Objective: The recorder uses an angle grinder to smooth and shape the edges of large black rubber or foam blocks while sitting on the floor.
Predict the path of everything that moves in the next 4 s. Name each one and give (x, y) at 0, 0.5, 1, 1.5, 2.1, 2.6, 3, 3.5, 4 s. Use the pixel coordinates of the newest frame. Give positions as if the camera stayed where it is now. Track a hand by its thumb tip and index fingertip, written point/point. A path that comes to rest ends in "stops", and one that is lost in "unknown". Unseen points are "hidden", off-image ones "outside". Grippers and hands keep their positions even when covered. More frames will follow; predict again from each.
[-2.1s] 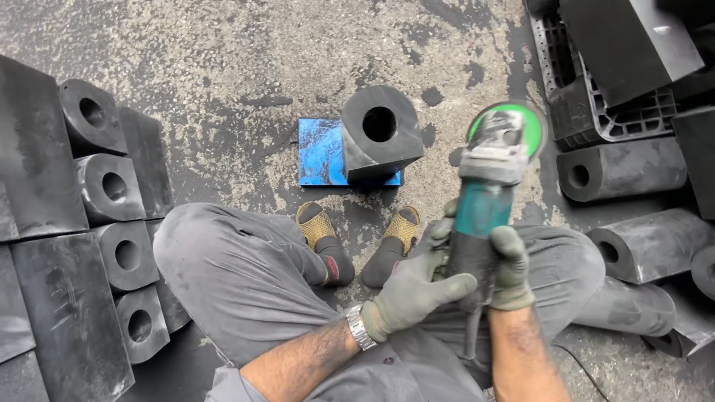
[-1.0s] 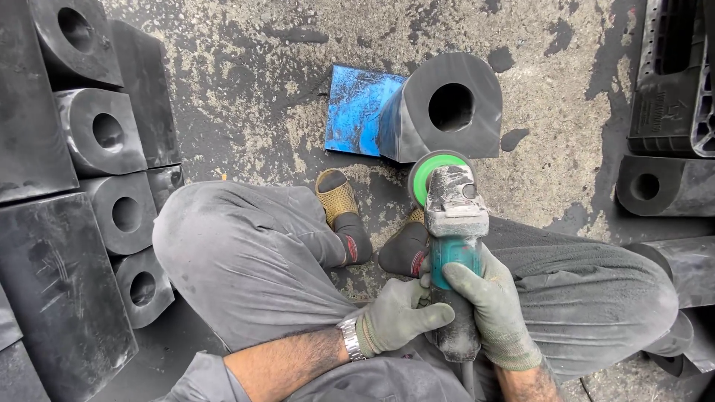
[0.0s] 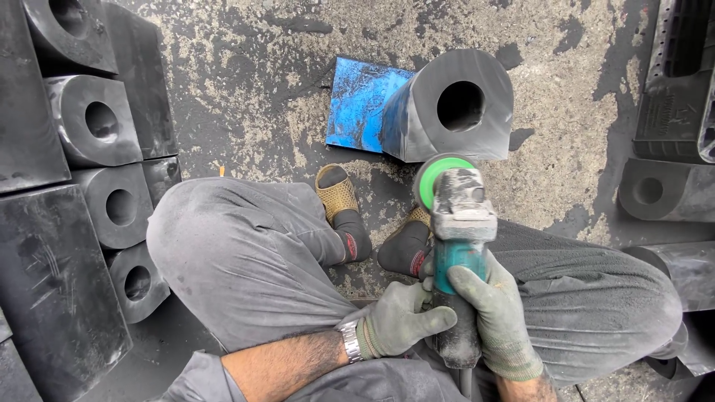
teal angle grinder with green disc: (459, 252) (535, 263) (502, 238) (455, 224) (498, 238) (495, 239) (502, 231) (506, 211) (507, 206)
left hand: (452, 317)/(443, 314) (517, 364)/(478, 320) (495, 288)/(475, 289) (453, 268)/(446, 279) (489, 297)/(493, 291) (490, 283)/(466, 291) (495, 273)/(471, 286) (500, 248)/(482, 260) (498, 254)/(506, 244)
right hand: (457, 266)/(442, 248) (561, 269)/(518, 242) (514, 234)/(489, 221) (453, 218)/(435, 214) (504, 233)/(483, 224) (499, 232)/(480, 221) (507, 224)/(486, 215) (516, 201)/(494, 192) (523, 197)/(493, 193)

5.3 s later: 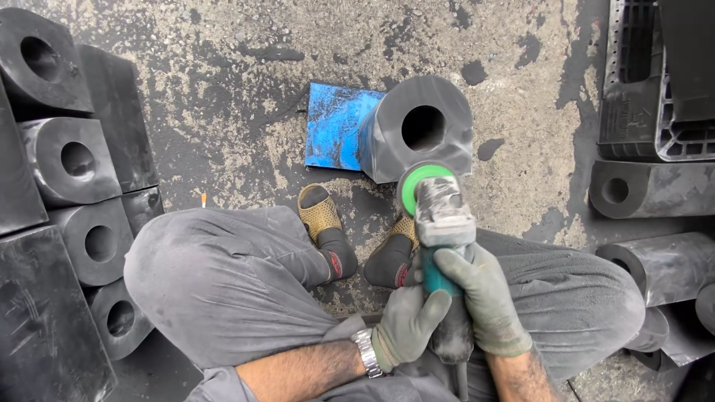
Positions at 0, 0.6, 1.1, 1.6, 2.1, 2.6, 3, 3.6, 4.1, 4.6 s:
teal angle grinder with green disc: (445, 257) (472, 232) (468, 251) (466, 255) (450, 257) (566, 257) (510, 278) (440, 289) (426, 288) (433, 282)
black rubber block with hole: (418, 131) (418, 131) (418, 131) (418, 131) (418, 131) (418, 131) (422, 131) (415, 153) stops
left hand: (446, 297)/(438, 303) (462, 267)/(453, 277) (460, 291)/(443, 304) (459, 301)/(448, 301) (448, 301)/(438, 307) (415, 168)/(366, 135) (409, 120)/(383, 69) (419, 118)/(421, 95) (413, 103)/(413, 96) (414, 101)/(411, 94)
right hand: (446, 248)/(431, 240) (475, 222)/(455, 214) (472, 249)/(452, 238) (472, 253)/(451, 241) (454, 253)/(436, 240) (596, 265)/(558, 231) (523, 282)/(496, 259) (430, 290)/(421, 279) (420, 291)/(410, 279) (423, 285)/(415, 270)

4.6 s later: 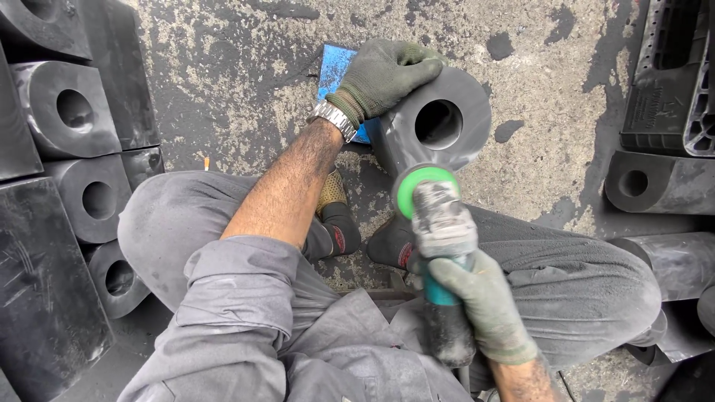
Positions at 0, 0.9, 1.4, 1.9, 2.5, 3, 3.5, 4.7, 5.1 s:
teal angle grinder with green disc: (445, 262) (450, 231) (440, 224) (438, 215) (431, 231) (456, 256) (455, 259) (496, 235) (465, 236)
left hand: (435, 67)/(431, 61) (436, 64)/(431, 64) (431, 59)/(428, 61) (428, 47)/(435, 60) (424, 37)/(434, 67) (427, 38)/(429, 63) (426, 39)/(429, 64) (429, 47)/(419, 75) (428, 46)/(418, 76)
right hand: (435, 264)/(426, 250) (448, 231)/(438, 224) (434, 225)/(426, 219) (433, 213)/(425, 208) (424, 232)/(417, 224) (451, 253)/(441, 243) (448, 261)/(440, 244) (488, 232)/(476, 220) (456, 234)/(445, 222)

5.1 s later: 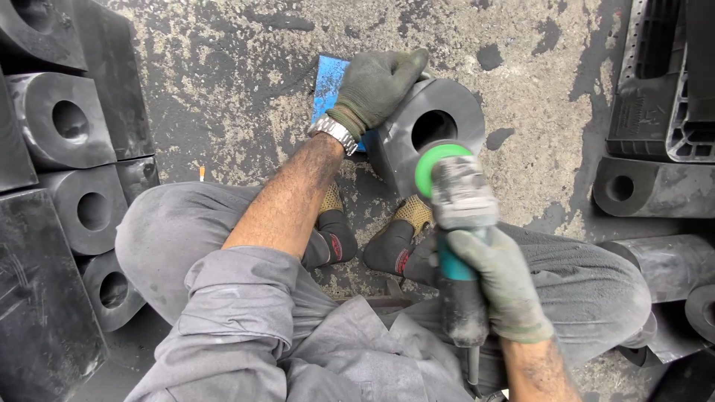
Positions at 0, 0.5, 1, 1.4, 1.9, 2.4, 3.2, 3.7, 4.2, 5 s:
teal angle grinder with green disc: (461, 239) (470, 235) (476, 241) (453, 262) (459, 263) (453, 268) (454, 269) (472, 251) (490, 240) (446, 256)
left hand: (420, 56)/(411, 85) (421, 53)/(415, 75) (421, 54)/(415, 80) (417, 52)/(406, 86) (418, 64)/(421, 64) (403, 55)/(397, 71) (425, 122)/(422, 46) (420, 87)/(425, 57) (415, 82)/(417, 62) (414, 81)/(417, 59)
right hand: (452, 237)/(441, 226) (461, 230)/(450, 219) (467, 241)/(455, 227) (453, 264)/(440, 249) (459, 265)/(446, 254) (452, 265)/(435, 251) (451, 271)/(433, 260) (473, 244)/(452, 235) (493, 231)/(472, 225) (443, 254)/(425, 244)

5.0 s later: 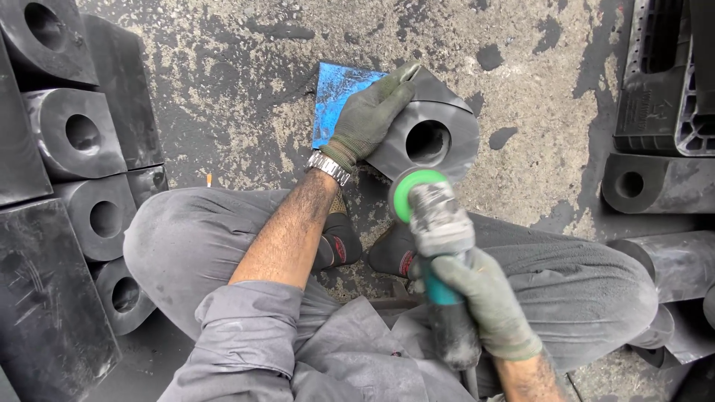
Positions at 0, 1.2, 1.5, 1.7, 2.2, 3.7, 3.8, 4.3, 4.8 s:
teal angle grinder with green disc: (442, 262) (473, 263) (461, 270) (463, 269) (465, 258) (463, 273) (478, 273) (479, 258) (480, 277)
left hand: (410, 91)/(413, 69) (410, 90)/(410, 67) (410, 89)/(410, 67) (410, 88)/(411, 67) (405, 83)/(407, 67) (391, 75)/(401, 73) (393, 74)/(405, 73) (390, 78)/(401, 76) (416, 124)/(419, 61)
right hand: (438, 261)/(423, 250) (471, 260)/(452, 248) (457, 271)/(439, 259) (458, 267)/(442, 256) (461, 256)/(445, 243) (455, 271)/(443, 261) (474, 269)/(460, 259) (475, 255)/(459, 245) (471, 276)/(460, 261)

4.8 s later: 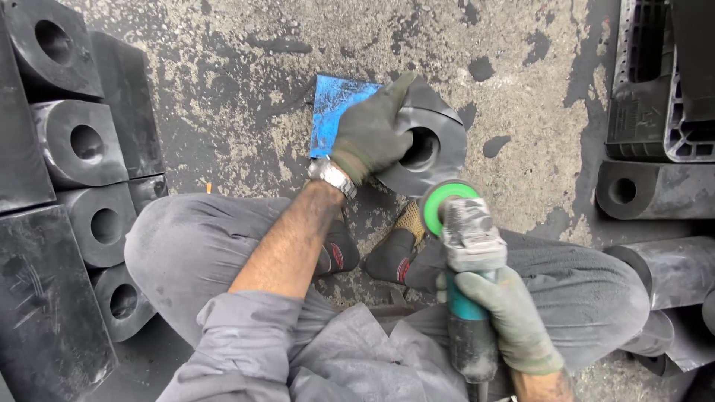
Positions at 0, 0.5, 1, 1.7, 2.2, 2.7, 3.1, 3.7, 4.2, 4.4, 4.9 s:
teal angle grinder with green disc: (471, 277) (426, 278) (415, 271) (465, 263) (461, 268) (456, 272) (451, 279) (456, 269) (458, 275) (432, 263) (446, 266)
left hand: (407, 128)/(408, 67) (409, 130)/(433, 85) (423, 112)/(428, 89) (420, 100)/(419, 94) (423, 100)/(421, 95) (423, 100)/(422, 95) (421, 100)/(419, 97) (420, 101)/(422, 92) stops
right hand: (463, 275)/(452, 262) (415, 280)/(407, 271) (407, 274)/(400, 268) (453, 258)/(442, 251) (449, 266)/(439, 256) (448, 275)/(434, 269) (442, 278)/(429, 271) (447, 268)/(436, 257) (448, 274)/(437, 265) (422, 262)/(415, 252) (437, 265)/(428, 254)

